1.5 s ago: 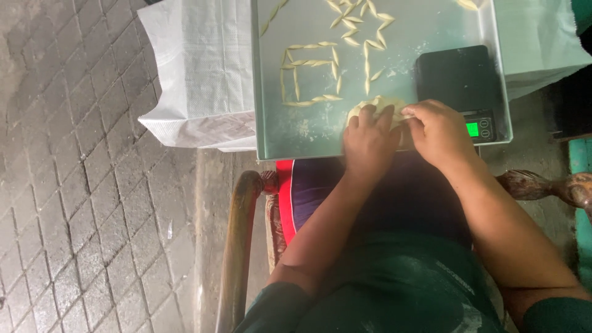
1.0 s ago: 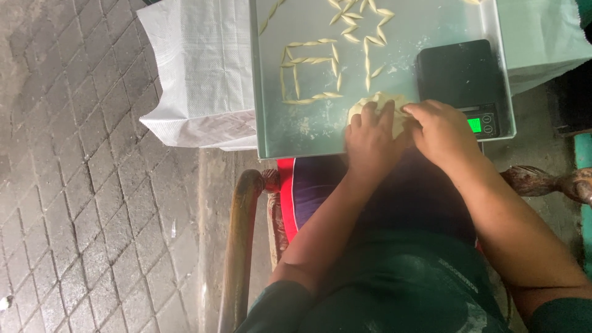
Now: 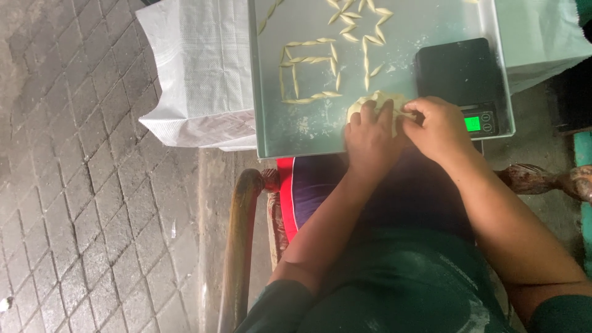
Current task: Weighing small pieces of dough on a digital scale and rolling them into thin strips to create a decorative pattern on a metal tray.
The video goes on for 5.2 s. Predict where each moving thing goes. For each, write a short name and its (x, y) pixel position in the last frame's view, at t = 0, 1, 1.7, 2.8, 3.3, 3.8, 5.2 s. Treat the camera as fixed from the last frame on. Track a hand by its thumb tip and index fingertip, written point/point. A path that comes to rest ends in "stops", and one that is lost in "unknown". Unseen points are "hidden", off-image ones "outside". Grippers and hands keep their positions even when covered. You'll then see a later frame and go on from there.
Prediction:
small dough piece: hidden (417, 120) (462, 75) (455, 82) (441, 93) (417, 138) (458, 82)
left hand: (398, 121)/(389, 103) (409, 123)/(387, 104) (396, 135)/(387, 113) (392, 136)/(389, 115) (395, 134)/(393, 117) (405, 136)/(407, 141) (375, 134)/(378, 125)
right hand: (403, 120)/(405, 110) (416, 127)/(412, 114) (464, 82)/(465, 73) (479, 75)/(480, 72) (438, 95)/(439, 90) (415, 140)/(410, 131) (490, 66)/(487, 62)

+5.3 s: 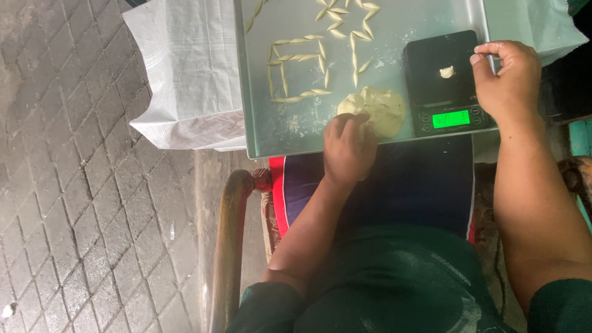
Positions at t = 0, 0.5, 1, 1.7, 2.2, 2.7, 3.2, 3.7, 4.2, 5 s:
small dough piece: (447, 72) (447, 72) (446, 70) (393, 126) (449, 67) (441, 73) stops
left hand: (364, 128)/(365, 119) (364, 129)/(366, 120) (365, 129)/(368, 120) (386, 123)/(388, 120) (364, 126)/(366, 117) (357, 130)/(366, 121) (359, 131)/(361, 137) (359, 127)/(359, 127) (361, 125)/(359, 127) (357, 126)/(364, 119)
right hand: (478, 56)/(476, 51) (470, 59)/(469, 53) (445, 73)/(452, 61) (388, 136)/(386, 124) (441, 69)/(453, 66) (466, 59)/(467, 54) (488, 61)/(491, 55) (481, 63)/(484, 57) (478, 65)/(481, 60) (464, 63)/(463, 61)

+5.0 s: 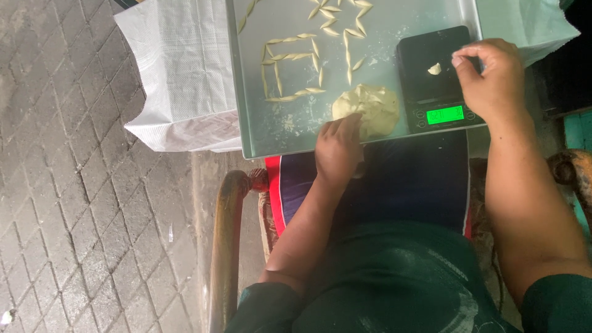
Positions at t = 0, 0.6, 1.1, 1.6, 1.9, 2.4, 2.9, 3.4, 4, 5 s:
small dough piece: (435, 68) (435, 68) (435, 68) (435, 70) (433, 69) (450, 59) (445, 61) (445, 61) (445, 61) hidden
right hand: (457, 58)/(456, 56) (388, 92)/(384, 88) (416, 55)/(417, 53) (452, 66)/(435, 68) (437, 70)/(437, 66) (461, 58)/(453, 55) (473, 53)/(477, 46) (474, 60)/(479, 53) (458, 65)/(464, 55) (386, 88)/(385, 91)

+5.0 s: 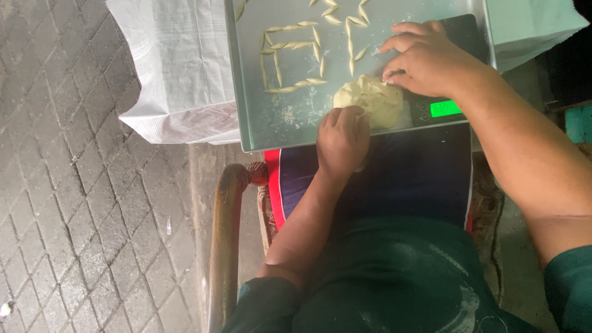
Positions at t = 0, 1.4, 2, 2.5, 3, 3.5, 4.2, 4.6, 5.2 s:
small dough piece: hidden (450, 52) (378, 122) (378, 139) (400, 139) (394, 134) (395, 133) (397, 128) (391, 143)
small dough piece: hidden hidden hidden hidden (363, 134) (359, 135) (355, 135) (363, 131) (373, 140)
left hand: (358, 117)/(359, 115) (358, 121)/(359, 117) (374, 121)/(377, 118) (392, 136)/(389, 136) (369, 136)/(369, 125) (362, 136)/(372, 128) (354, 132)/(364, 122) (374, 133)/(380, 117) (389, 135)/(379, 132)
right hand: (390, 79)/(389, 83) (464, 60)/(451, 50) (372, 125)/(378, 125) (383, 140)/(380, 132) (400, 141)/(400, 125) (395, 137)/(388, 135) (394, 138)/(387, 130) (395, 135)/(387, 121) (387, 144)/(382, 136)

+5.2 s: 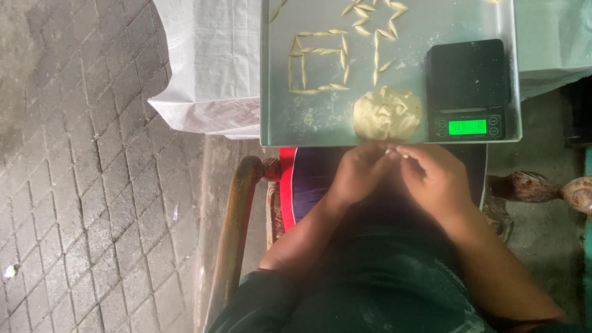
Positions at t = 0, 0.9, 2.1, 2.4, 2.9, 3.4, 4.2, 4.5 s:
small dough piece: (405, 155) (421, 145) (412, 150) (414, 150) (418, 151) (421, 152) hidden hidden
left hand: (404, 147)/(395, 144) (379, 148)/(386, 145) (373, 152)/(374, 145) (375, 159)/(381, 158) (362, 142)/(377, 146) (378, 143)/(389, 145) (359, 132)/(372, 148) (378, 135)/(392, 128)
right hand: (401, 156)/(398, 148) (419, 149)/(413, 143) (414, 154)/(410, 144) (409, 152)/(401, 147) (411, 156)/(407, 149) (427, 142)/(416, 143) (428, 137)/(418, 126) (427, 138)/(422, 131)

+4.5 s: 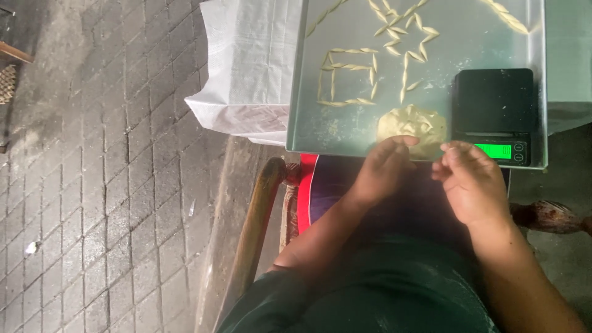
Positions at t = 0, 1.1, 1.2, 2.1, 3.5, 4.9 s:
small dough piece: hidden (437, 157) hidden hidden (377, 165) (408, 62)
small dough piece: hidden hidden hidden hidden (367, 126) (346, 129)
left hand: (403, 147)/(417, 142) (403, 150)/(407, 164) (401, 150)/(410, 149) (364, 161)/(399, 149) (327, 134)/(367, 127) (341, 127)/(348, 127)
right hand: (451, 154)/(446, 147) (444, 163)/(437, 160) (438, 165)/(436, 155) (395, 183)/(396, 181) (435, 113)/(423, 78) (405, 64)/(411, 58)

